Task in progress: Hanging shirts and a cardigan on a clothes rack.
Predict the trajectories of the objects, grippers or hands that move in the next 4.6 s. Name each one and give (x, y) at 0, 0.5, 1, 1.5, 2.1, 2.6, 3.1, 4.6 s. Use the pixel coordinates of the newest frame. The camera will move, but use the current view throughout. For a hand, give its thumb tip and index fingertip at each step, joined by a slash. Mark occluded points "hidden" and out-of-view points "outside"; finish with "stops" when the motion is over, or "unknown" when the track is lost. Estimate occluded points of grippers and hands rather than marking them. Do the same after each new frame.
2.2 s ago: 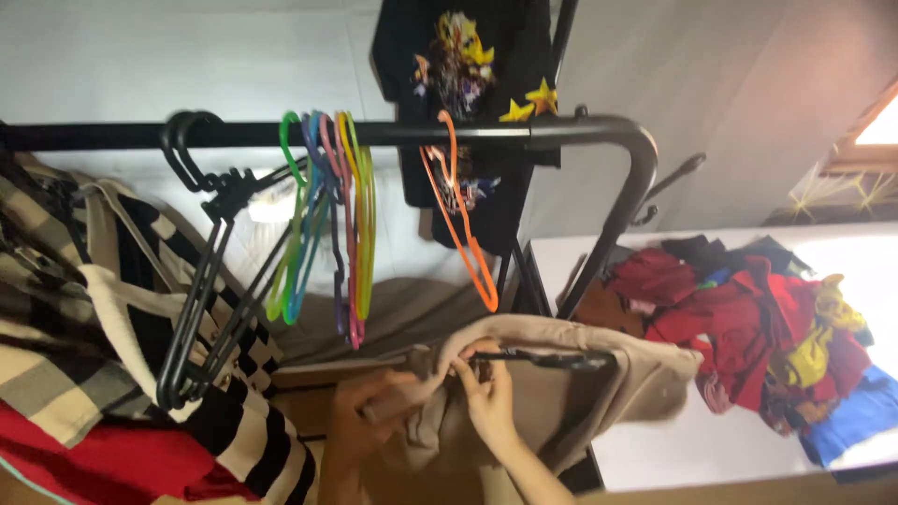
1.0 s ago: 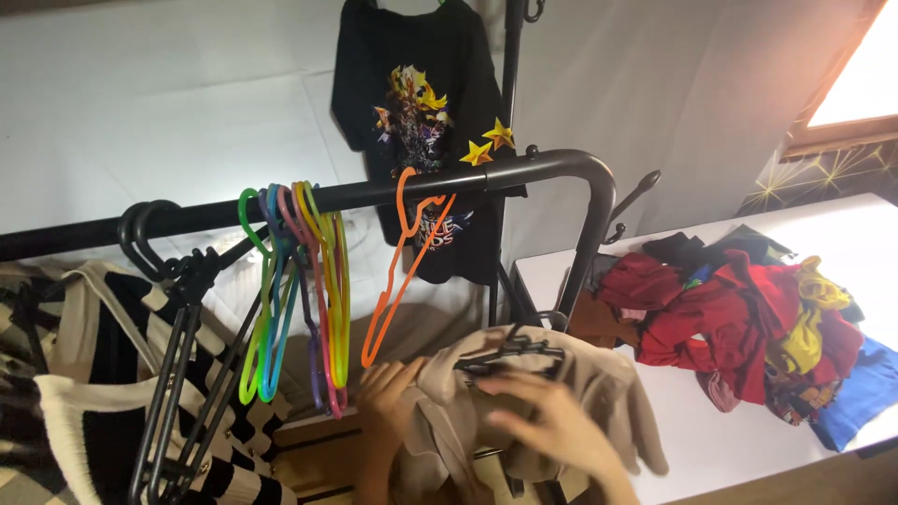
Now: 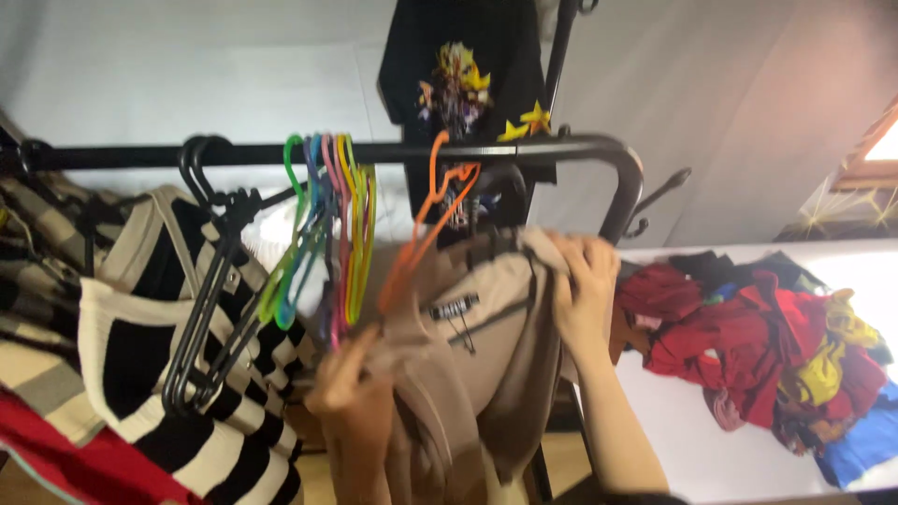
beige collared jacket: (463, 365) (445, 344) (440, 334) (418, 331) (447, 351) (481, 366) (465, 348) (469, 326)
black plastic hanger: (494, 238) (466, 214) (460, 197) (430, 202) (494, 204) stops
left hand: (389, 364)/(374, 327) (391, 329)/(366, 310) (394, 297)/(369, 271) (363, 301)/(333, 260) (422, 321)/(400, 304) (500, 296)/(500, 270) (416, 305)/(409, 276) (461, 366)/(425, 332)
right hand: (559, 268)/(552, 235) (522, 230)/(510, 200) (521, 217)/(509, 187) (518, 215)/(505, 193) (521, 308)/(519, 277) (540, 292)/(553, 279) (520, 237)/(538, 211) (513, 302)/(526, 292)

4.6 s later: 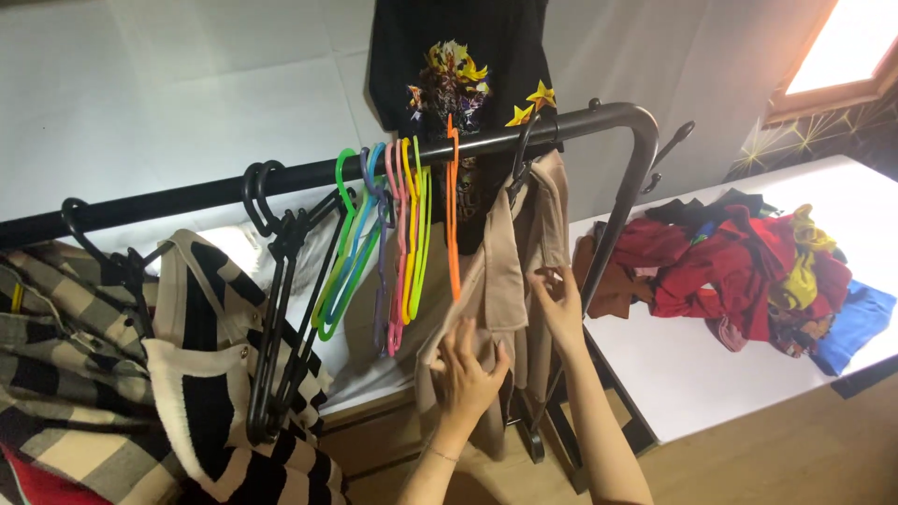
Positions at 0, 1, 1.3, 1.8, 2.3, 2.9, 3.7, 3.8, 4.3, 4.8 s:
beige collared jacket: (498, 309) (510, 316) (522, 316) (515, 321) (516, 324) (520, 321) (503, 311) (499, 306) (502, 316) (501, 314)
left hand: (501, 345)/(467, 320) (539, 324)/(521, 315) (559, 306)/(531, 295) (540, 304)/(518, 303) (534, 313)/(527, 306) (541, 311)/(537, 295) (528, 283)/(517, 282) (524, 286)/(512, 286) (529, 293)/(512, 292) (542, 290)/(533, 289)
right hand: (530, 280)/(538, 269) (556, 293)/(555, 284) (558, 291)/(553, 283) (543, 308)/(546, 297) (547, 306)/(553, 298) (573, 296)/(557, 289) (568, 297)/(572, 288) (567, 291)/(568, 282) (556, 295)/(550, 291) (553, 297)/(544, 292)

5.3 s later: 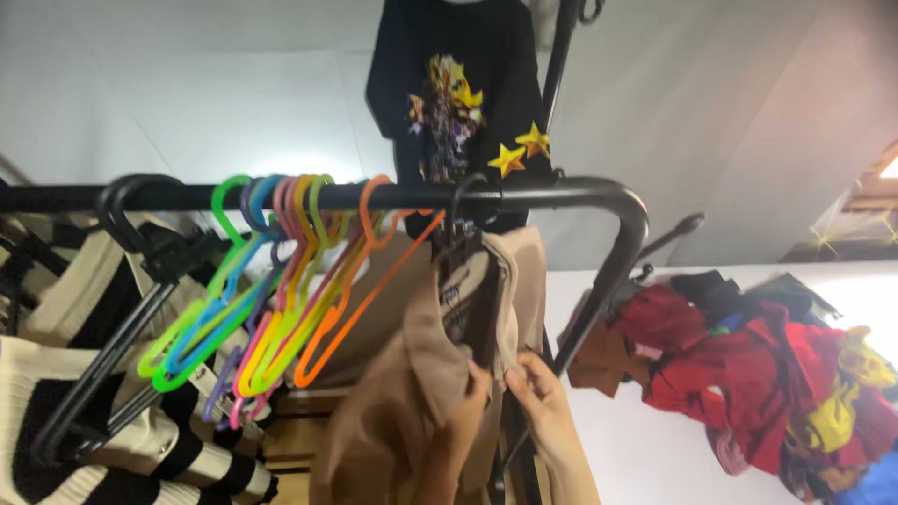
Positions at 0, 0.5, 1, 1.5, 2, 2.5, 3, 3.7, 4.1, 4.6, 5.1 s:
beige collared jacket: (442, 376) (446, 361) (454, 375) (460, 382) (456, 366) (452, 355) (450, 367) (464, 358) (460, 357) (469, 354) (472, 354)
left hand: (470, 360)/(458, 350) (496, 401)/(481, 390) (489, 385)/(480, 373) (486, 367)/(481, 362) (492, 346)/(499, 317) (493, 352)/(496, 317) (506, 373)/(490, 353) (499, 366)/(493, 359) (494, 354)/(486, 343) (493, 359)/(488, 365) (484, 332)/(482, 318)
right hand: (512, 368)/(509, 356) (491, 362)/(495, 351) (506, 375)/(513, 366) (514, 380)/(520, 371) (521, 358)/(529, 351) (498, 331)/(502, 323) (522, 343)/(513, 326) (521, 358)/(520, 354) (526, 349)/(537, 349) (514, 353)/(522, 351) (521, 347)/(530, 340)

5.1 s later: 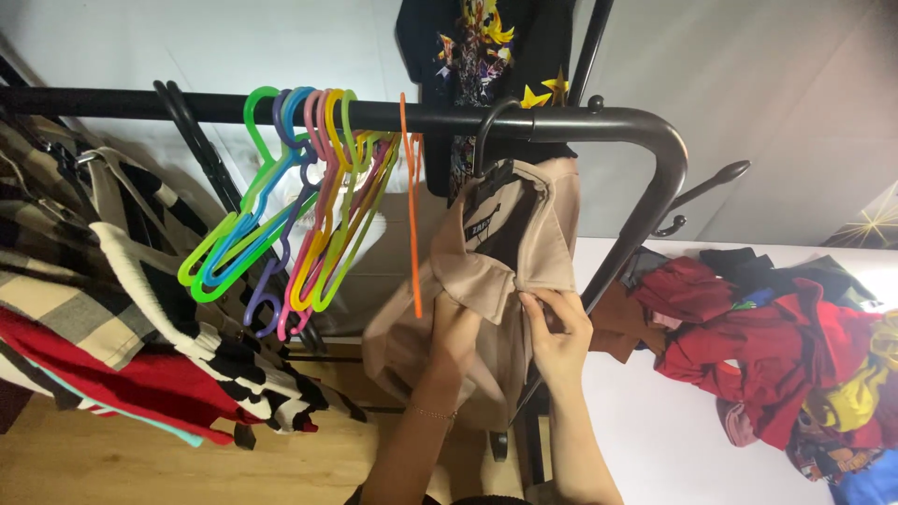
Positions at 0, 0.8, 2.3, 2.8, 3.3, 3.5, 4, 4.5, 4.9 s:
left hand: (491, 281)/(490, 268) (512, 299)/(509, 295) (487, 320)/(465, 321) (478, 308)/(472, 302) (488, 317)/(476, 306) (495, 321)/(478, 309) (494, 311)/(481, 305) (476, 307)/(463, 293) (469, 310)/(458, 292)
right hand: (527, 298)/(536, 292) (540, 302)/(546, 298) (492, 317)/(503, 308) (485, 315)/(494, 310) (489, 319)/(497, 313) (492, 326)/(500, 312) (496, 316)/(507, 304) (490, 305)/(497, 293) (482, 311)/(484, 301)

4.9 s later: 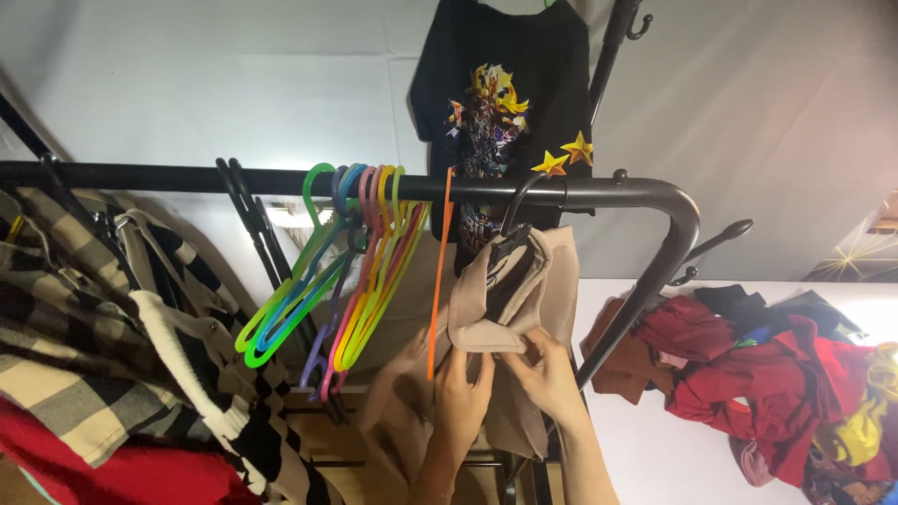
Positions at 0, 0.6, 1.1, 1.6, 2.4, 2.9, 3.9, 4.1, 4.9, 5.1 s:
beige collared jacket: (480, 348) (478, 349) (483, 349) (484, 347) (484, 346) (481, 344) (499, 358) stops
left hand: (488, 352)/(476, 335) (503, 346)/(486, 346) (504, 346)/(500, 339) (499, 345)/(495, 336) (502, 339)/(496, 336) (497, 335)/(478, 322) (514, 359)/(538, 334) (521, 345)/(540, 322) (545, 334)/(551, 311) (540, 335)/(546, 314)
right hand: (502, 353)/(502, 342) (512, 351)/(518, 334) (514, 351)/(520, 341) (515, 349)/(522, 336) (517, 347)/(519, 331) (522, 330)/(527, 301) (543, 330)/(549, 317) (548, 332)/(551, 321) (549, 324)/(566, 321) (543, 327)/(563, 324)

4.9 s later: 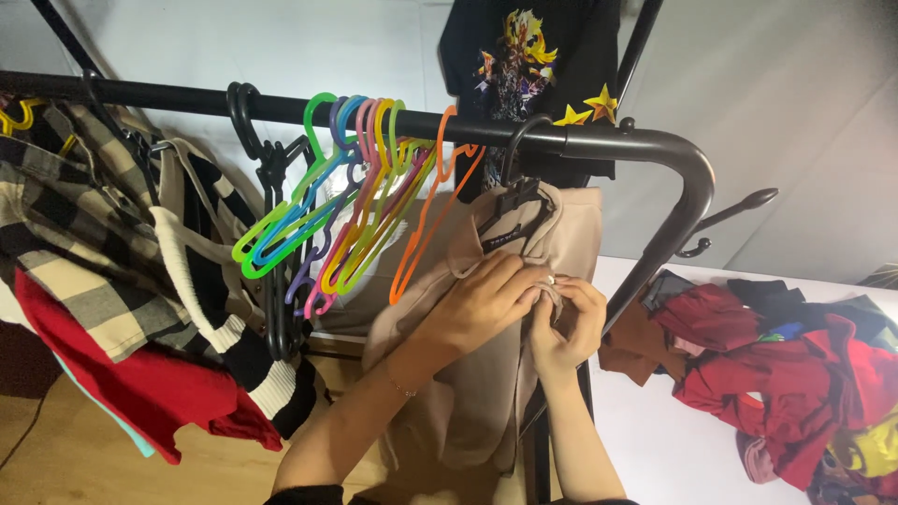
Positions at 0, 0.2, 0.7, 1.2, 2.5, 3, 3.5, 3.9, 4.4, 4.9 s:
beige collared jacket: (491, 316) (490, 312) (489, 311) (489, 315) (481, 308) (475, 305) (478, 304) (476, 309) (475, 309) (471, 304)
left hand: (535, 293)/(544, 271) (530, 293)/(537, 272) (534, 301)/(538, 281) (536, 302)/(544, 281) (500, 325)/(482, 309) (481, 296)/(460, 288) (492, 313)/(487, 313) (489, 323)/(485, 322) (488, 322)/(490, 319) (481, 316)/(486, 311)
right hand: (547, 289)/(562, 287) (540, 292)/(559, 289) (552, 295)/(567, 296) (551, 298)/(569, 303) (516, 326)/(520, 314) (517, 323)/(521, 314) (516, 325)/(521, 318) (511, 328)/(516, 319) (506, 326)/(510, 317) (511, 321)/(508, 312)

